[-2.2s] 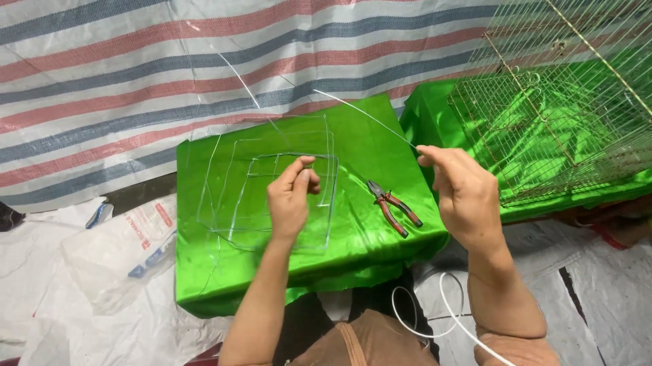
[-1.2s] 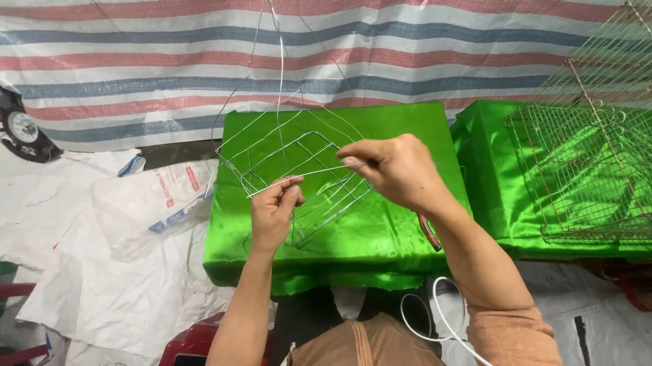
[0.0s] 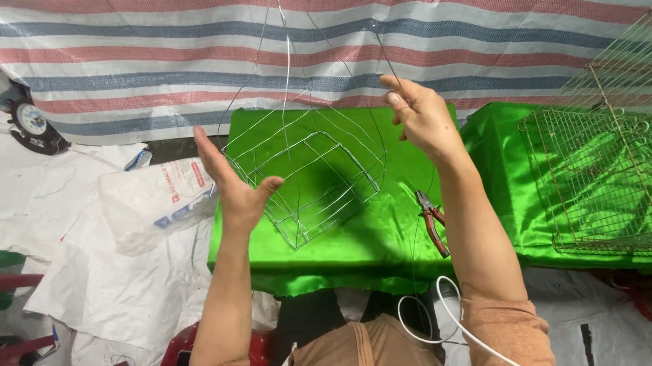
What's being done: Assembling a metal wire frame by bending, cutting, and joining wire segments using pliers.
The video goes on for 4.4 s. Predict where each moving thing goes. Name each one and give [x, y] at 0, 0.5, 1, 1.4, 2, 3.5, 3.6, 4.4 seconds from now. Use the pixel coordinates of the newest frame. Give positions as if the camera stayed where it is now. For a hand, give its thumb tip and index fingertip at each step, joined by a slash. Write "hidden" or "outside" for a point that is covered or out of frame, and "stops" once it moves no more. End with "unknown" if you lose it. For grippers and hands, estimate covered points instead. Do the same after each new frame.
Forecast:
wire basket frame: [308, 168] [313, 168] [309, 164] [315, 169] [326, 172] [315, 177] stops
long strand of silver wire: [399, 85] [340, 96] [330, 93] [325, 88] [324, 97] [379, 148] [426, 171] [323, 267]
left hand: [283, 183]/[197, 130] [318, 90]/[258, 17] [302, 48]/[282, 32] [312, 52]/[315, 47] [319, 41]/[299, 0] [252, 215]/[233, 191] [267, 232]/[247, 212] [328, 273]/[344, 274]
right hand: [392, 97]/[382, 78] [339, 98]/[328, 74] [334, 100]/[319, 82] [308, 110]/[304, 73] [295, 135]/[305, 62] [332, 86]/[382, 24] [379, 83]/[398, 43] [330, 303]/[328, 303]

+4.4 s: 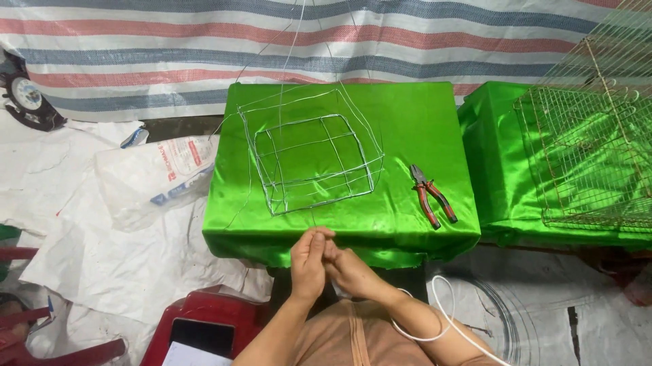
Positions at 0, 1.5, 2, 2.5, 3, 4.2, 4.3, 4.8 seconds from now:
long strand of silver wire: [315, 230] [326, 257] [340, 264] [342, 264] [320, 281] [286, 260] [272, 274] [240, 231]
left hand: [319, 233]/[335, 235] [329, 259]/[333, 258] [332, 250]/[338, 239] [284, 245]/[284, 259] [231, 266]/[243, 263] [96, 286]/[94, 285] [40, 320]/[55, 314] [35, 270]/[42, 275]
right hand: [321, 266]/[319, 266] [335, 286]/[330, 259] [357, 280]/[344, 274] [409, 288]/[399, 278] [376, 293]/[364, 289] [392, 263]/[389, 261] [395, 273]/[391, 270] [362, 274]/[356, 272]

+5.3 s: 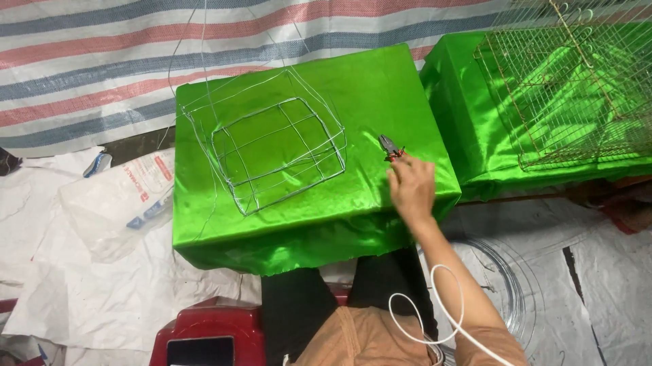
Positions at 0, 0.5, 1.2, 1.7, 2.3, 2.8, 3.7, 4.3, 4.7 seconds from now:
red-handled pliers: [393, 154] [412, 157] [356, 254] [354, 261] [359, 276] [368, 270] [377, 257] stops
long strand of silver wire: [263, 217] [328, 191] [327, 248] [334, 262] [340, 279] [336, 263] [357, 250] [362, 254] [345, 233]
right hand: [384, 177]/[387, 171] [412, 171]/[418, 173] [365, 266]/[356, 255] [354, 267]/[350, 262] [359, 276]/[356, 279] [368, 281]/[356, 273] [369, 264]/[367, 257] [372, 259]/[369, 258] [367, 266]/[360, 254]

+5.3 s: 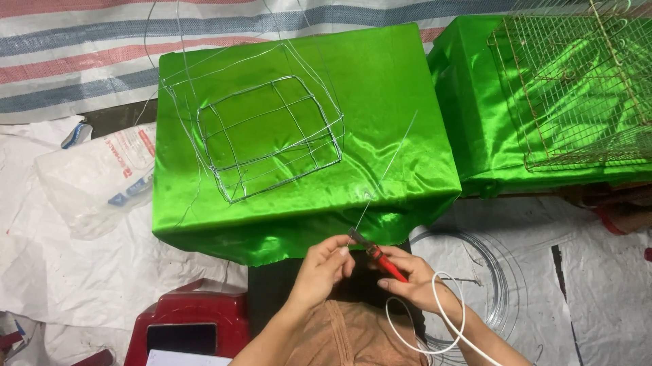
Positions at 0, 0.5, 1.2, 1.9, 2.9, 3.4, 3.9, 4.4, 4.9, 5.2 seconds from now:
red-handled pliers: [380, 258] [391, 257] [396, 258] [387, 257] [379, 246] [383, 242] [387, 238] [387, 241] [389, 250] [385, 249]
long strand of silver wire: [352, 236] [360, 237] [364, 237] [361, 238] [348, 231] [361, 232] [368, 237] [372, 245] [373, 241] [369, 240]
left hand: [348, 249]/[359, 244] [356, 252]/[364, 248] [352, 253]/[365, 253] [347, 251]/[361, 254] [331, 241]/[342, 246] [342, 236]/[356, 238] [357, 240]/[363, 245] [364, 246]/[359, 257] [363, 249]/[372, 249] [359, 247]/[360, 255]
right hand: [379, 284]/[369, 267] [397, 276]/[392, 274] [401, 282]/[390, 274] [387, 278]/[378, 268] [375, 268]/[371, 249] [375, 255]/[376, 244] [378, 247]/[381, 243] [381, 249]/[383, 246] [385, 254]/[383, 251] [379, 262]/[377, 250]

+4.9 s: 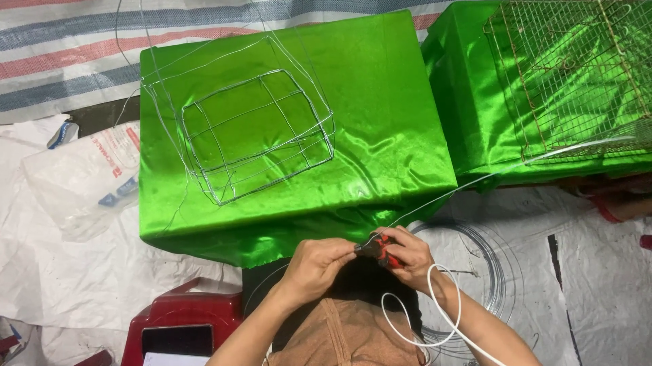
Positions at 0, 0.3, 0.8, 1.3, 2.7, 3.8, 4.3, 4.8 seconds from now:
red-handled pliers: [382, 251] [378, 251] [377, 249] [382, 245] [391, 261] [391, 257] stops
long strand of silver wire: [365, 244] [361, 243] [359, 240] [354, 231] [373, 268] [372, 250] stops
left hand: [355, 253]/[364, 252] [350, 251]/[352, 259] [347, 245]/[350, 258] [327, 242]/[339, 234] [361, 273]/[368, 258] [358, 261]/[366, 247] [352, 251]/[357, 252] [355, 252]/[359, 250]
right hand: [378, 256]/[376, 253] [372, 264]/[370, 252] [372, 253]/[371, 251] [375, 263]/[374, 249] [382, 272]/[384, 266] [388, 269]/[383, 261] [382, 263]/[384, 256] [380, 259]/[382, 255]

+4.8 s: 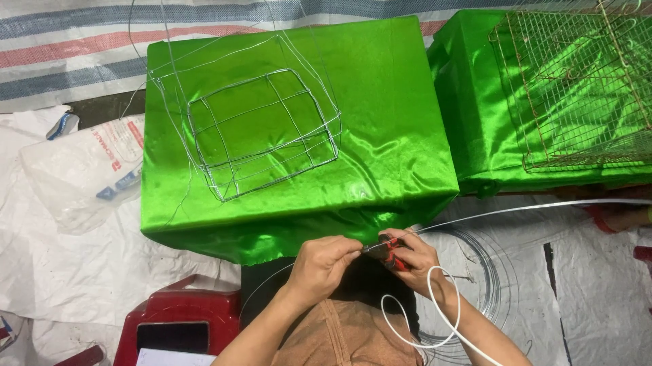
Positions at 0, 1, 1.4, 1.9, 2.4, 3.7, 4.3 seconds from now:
red-handled pliers: [392, 253] [390, 252] [389, 254] [384, 251] [371, 263] [391, 143] [380, 158]
long strand of silver wire: [373, 247] [370, 245] [366, 242] [360, 233] [349, 235] [161, 216] [121, 242]
left hand: [358, 251]/[362, 250] [354, 251]/[357, 252] [352, 247]/[354, 250] [341, 240]/[348, 235] [335, 243]/[338, 242] [148, 252]/[180, 225] outside
right hand: [381, 259]/[383, 256] [379, 265]/[380, 255] [380, 262]/[381, 255] [376, 272]/[374, 251] [365, 284]/[363, 274] [386, 169]/[394, 156] [260, 303]/[247, 308]

